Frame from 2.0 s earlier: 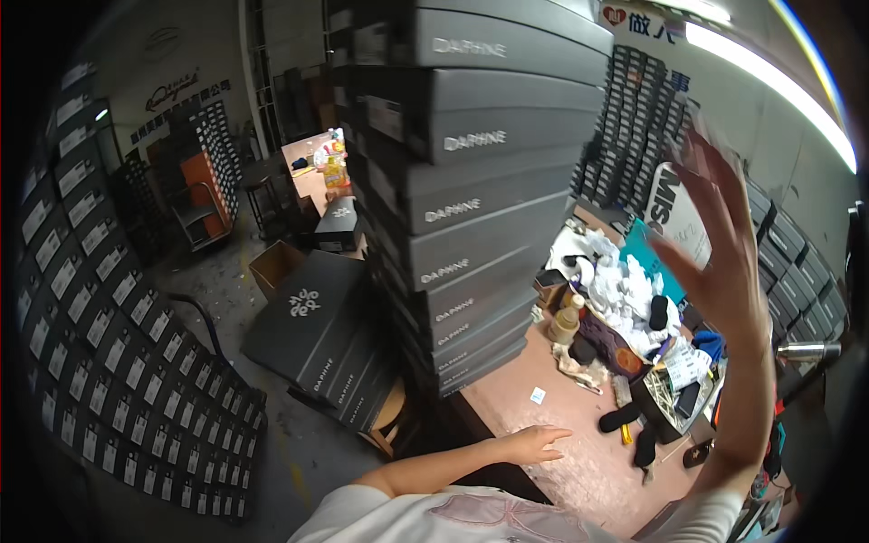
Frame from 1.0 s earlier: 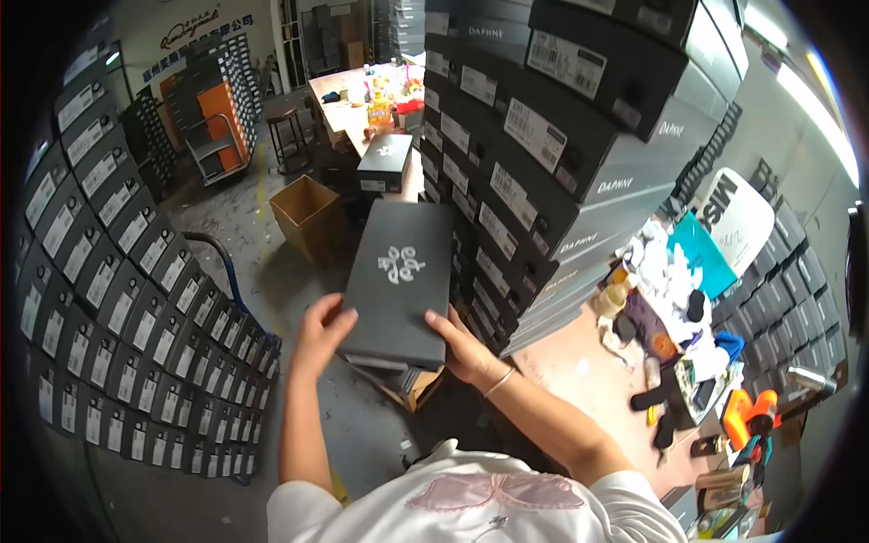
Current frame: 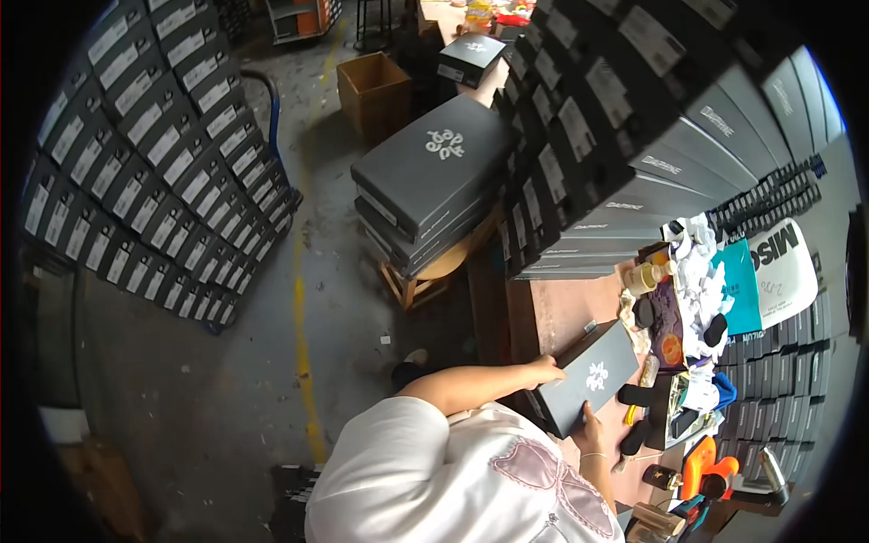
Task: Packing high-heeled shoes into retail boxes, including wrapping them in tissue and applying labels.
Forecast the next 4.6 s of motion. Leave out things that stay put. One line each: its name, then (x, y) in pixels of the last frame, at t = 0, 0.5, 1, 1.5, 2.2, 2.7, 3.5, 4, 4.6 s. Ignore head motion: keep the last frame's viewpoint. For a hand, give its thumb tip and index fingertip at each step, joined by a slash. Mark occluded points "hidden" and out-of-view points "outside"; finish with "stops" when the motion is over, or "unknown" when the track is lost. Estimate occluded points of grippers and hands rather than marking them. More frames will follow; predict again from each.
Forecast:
grey shoe box lid with white logo: (591, 376) (613, 366) (597, 318) (609, 334) (609, 334) (619, 320) (641, 298) stops
silver and black high-heeled shoe: hidden hidden (569, 371) (569, 371) (569, 371) (557, 365) (644, 391) (611, 384) (605, 368)
white shoe toe insert: hidden hidden hidden (587, 376) (587, 376) (587, 376) (587, 376) (598, 420) (596, 349)
left hand: (567, 376)/(559, 375) (612, 354)/(605, 334) (547, 340)/(571, 319) (547, 352)/(559, 344) (541, 355)/(554, 355) (556, 326)/(586, 326) (615, 357)/(607, 358) (605, 385)/(599, 395) (603, 346)/(591, 361)
right hand: (588, 401)/(578, 400) (630, 402)/(621, 398) (576, 450)/(577, 443) (472, 457)/(467, 454) (523, 455)/(520, 452) (533, 383)/(531, 383) (602, 410)/(606, 408) (607, 422)/(615, 428) (607, 368)/(609, 365)

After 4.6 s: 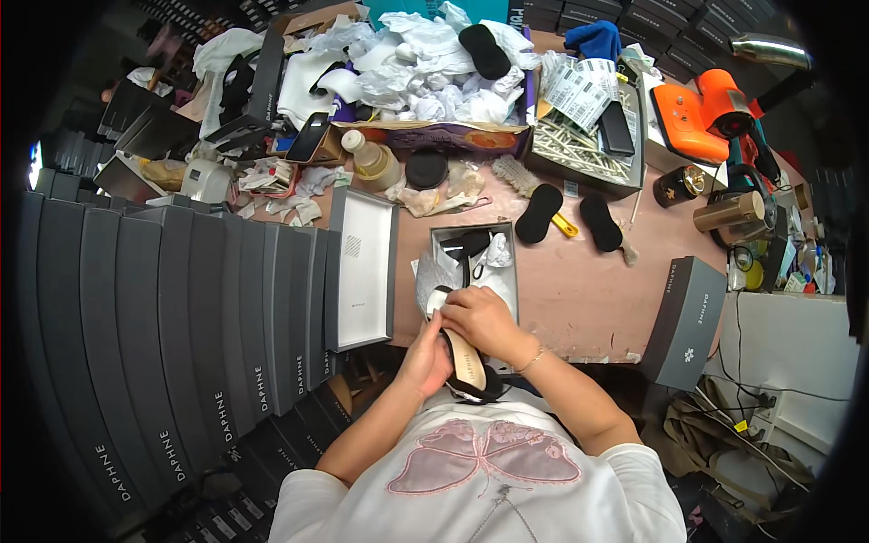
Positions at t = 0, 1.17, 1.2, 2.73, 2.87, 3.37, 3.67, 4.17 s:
silver and black high-heeled shoe: (452, 333) (395, 250) stops
silver and black high-heeled shoe: (470, 254) (425, 328) (422, 326) (599, 258) stops
white shoe toe insert: (437, 301) (398, 232) (398, 232) (395, 232) (397, 232) hidden hidden hidden
crumpled white wrapping sheet: (494, 278) (494, 278) (494, 278) (494, 278) (472, 297) (505, 271) (555, 262) (569, 268)
left hand: (429, 308)/(453, 308) (428, 315)/(443, 316) (425, 313)/(441, 314) (394, 275)/(375, 249) (387, 281)/(371, 261) (442, 303)/(446, 263) (445, 285)/(460, 265) (440, 279)/(448, 271)
right hand: (458, 318)/(458, 309) (505, 285)/(503, 262) (501, 282)/(499, 262) (536, 299)/(542, 255) (479, 345)/(471, 304) (544, 301)/(548, 282) (563, 293)/(565, 270) (574, 302)/(574, 283)

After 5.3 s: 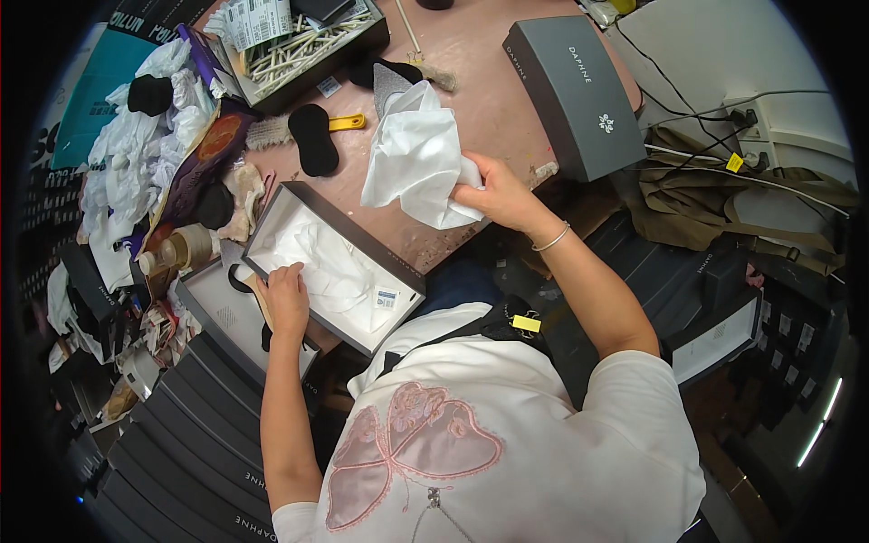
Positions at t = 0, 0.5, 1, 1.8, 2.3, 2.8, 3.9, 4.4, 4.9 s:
crumpled white wrapping sheet: (418, 159) (417, 159) (320, 258) (194, 210) stops
translucent tissue paper liner: (330, 267) (330, 267) (330, 267) (332, 263) (318, 261) (300, 272) (312, 275) (331, 268) (341, 267)
small white printed label: hidden hidden hidden hidden hidden hidden (334, 206) (311, 268) (343, 260)
left hand: (298, 279)/(299, 267) (297, 277)/(299, 266) (340, 257)/(338, 236) (363, 268)/(356, 257) (365, 277)/(363, 269) (307, 287)/(303, 280) (327, 293)/(286, 266) (270, 309)/(274, 304) (308, 381)/(310, 367)
right hand: (452, 191)/(442, 172) (451, 193)/(439, 173) (359, 286)/(336, 241) (287, 253)/(276, 249) (310, 245)/(304, 237) (316, 245)/(290, 237) (345, 209)/(347, 209) (333, 271)/(341, 253) (355, 265)/(350, 244)

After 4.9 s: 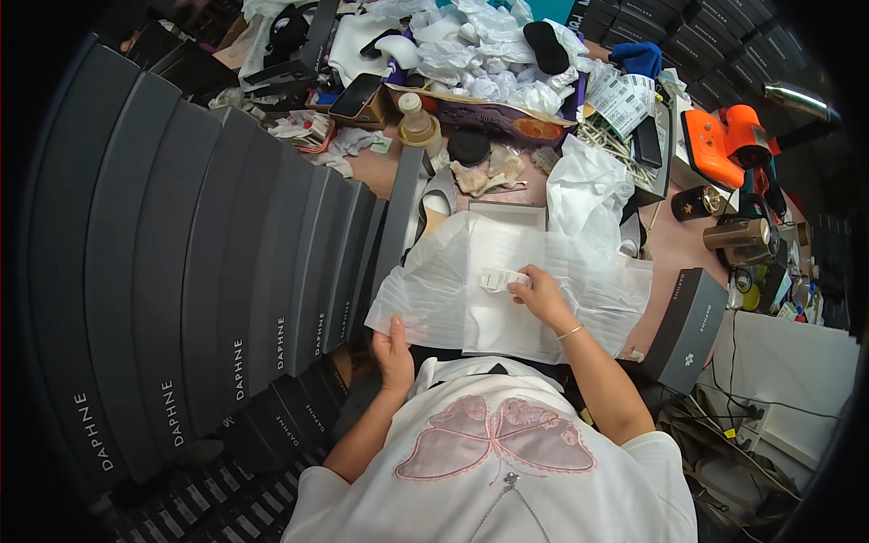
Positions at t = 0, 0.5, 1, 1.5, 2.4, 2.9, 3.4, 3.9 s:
grey shoe box base with white interior: (505, 278) (505, 278) (505, 278) (529, 261) (539, 256) stops
silver and black high-heeled shoe: (436, 204) (436, 204) (436, 204) (434, 213) (505, 289) (508, 278) (482, 272) (495, 265)
white shoe toe insert: (439, 202) (439, 202) (439, 202) hidden hidden (515, 252) (479, 240) hidden
translucent tissue paper liner: (506, 285) (507, 281) (524, 279) (529, 265) (525, 255) stops
small white printed label: (502, 281) (501, 260) (512, 252) (521, 244) hidden hidden hidden hidden
white tissue stuffing wad: hidden hidden hidden hidden hidden hidden (504, 89) (502, 249)
left hand: (395, 319)/(404, 312) (455, 361)/(450, 328) (475, 278)/(469, 272) (440, 227)/(423, 220) (512, 308)/(505, 293) (513, 307)/(507, 281) (489, 291)/(485, 277) (504, 282)/(495, 262)
right hand: (507, 292)/(513, 278) (473, 309)/(463, 267) (487, 287)/(496, 257) (514, 303)/(515, 286) (500, 241)/(489, 211) (531, 247)/(524, 203) (489, 96)/(498, 88) (508, 247)/(503, 227)

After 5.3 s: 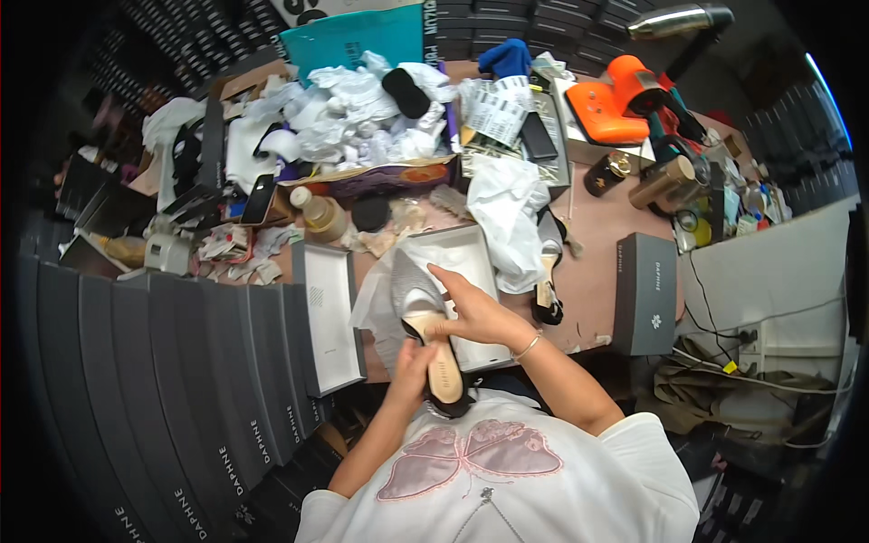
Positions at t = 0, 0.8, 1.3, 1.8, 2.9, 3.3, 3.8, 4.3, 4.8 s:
silver and black high-heeled shoe: (429, 333) (386, 309) stops
silver and black high-heeled shoe: (549, 266) (565, 290) (456, 308) (462, 310) (462, 308) (461, 309) (452, 305) (486, 312) (435, 324)
white tissue stuffing wad: (421, 303) (380, 289) stops
left hand: (432, 342)/(431, 333) (422, 342)/(418, 322) (466, 345)/(477, 320) (475, 352)/(481, 344) (421, 323)/(420, 324) (513, 361)/(529, 352) (448, 324)/(442, 313) (437, 317)/(451, 308) (459, 345)/(460, 344)
right hand: (432, 326)/(432, 268) (558, 351)/(579, 298) (484, 349)/(490, 341) (477, 359)/(484, 346) (475, 352)/(481, 343) (522, 366)/(525, 355) (451, 358)/(454, 331) (526, 348)/(494, 309) (467, 299)/(450, 268)

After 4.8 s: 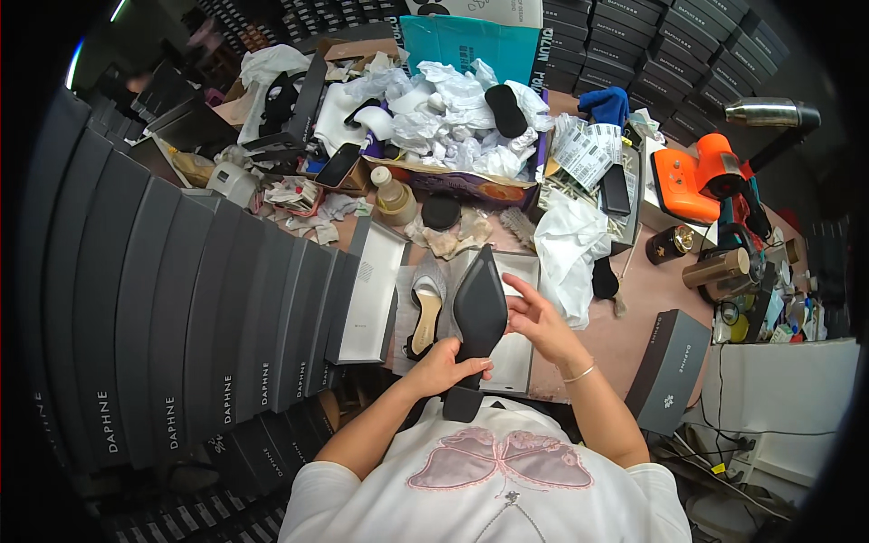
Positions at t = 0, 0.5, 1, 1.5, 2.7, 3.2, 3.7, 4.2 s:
silver and black high-heeled shoe: (474, 333) (415, 336) (441, 334) (485, 344) (442, 341) (450, 364) (456, 360) (446, 361)
crumpled white wrapping sheet: (572, 255) (572, 255) (565, 260) (566, 279) (656, 282) stops
black peanut-shaped sponge: hidden hidden hidden hidden hidden (447, 292) (463, 327) hidden
left hand: (486, 360)/(486, 360) (395, 308)/(441, 311) (406, 302)/(455, 310) (474, 307)/(494, 322) (417, 303)/(456, 302) (423, 319)/(461, 322) (435, 319)/(471, 324) (419, 312)/(457, 318)
right hand: (509, 320)/(502, 287) (519, 238)/(517, 234) (540, 294)/(541, 284) (574, 297)/(584, 274) (453, 209)/(449, 186) (450, 317)/(450, 307) (459, 343)/(466, 336) (461, 406)/(446, 398)

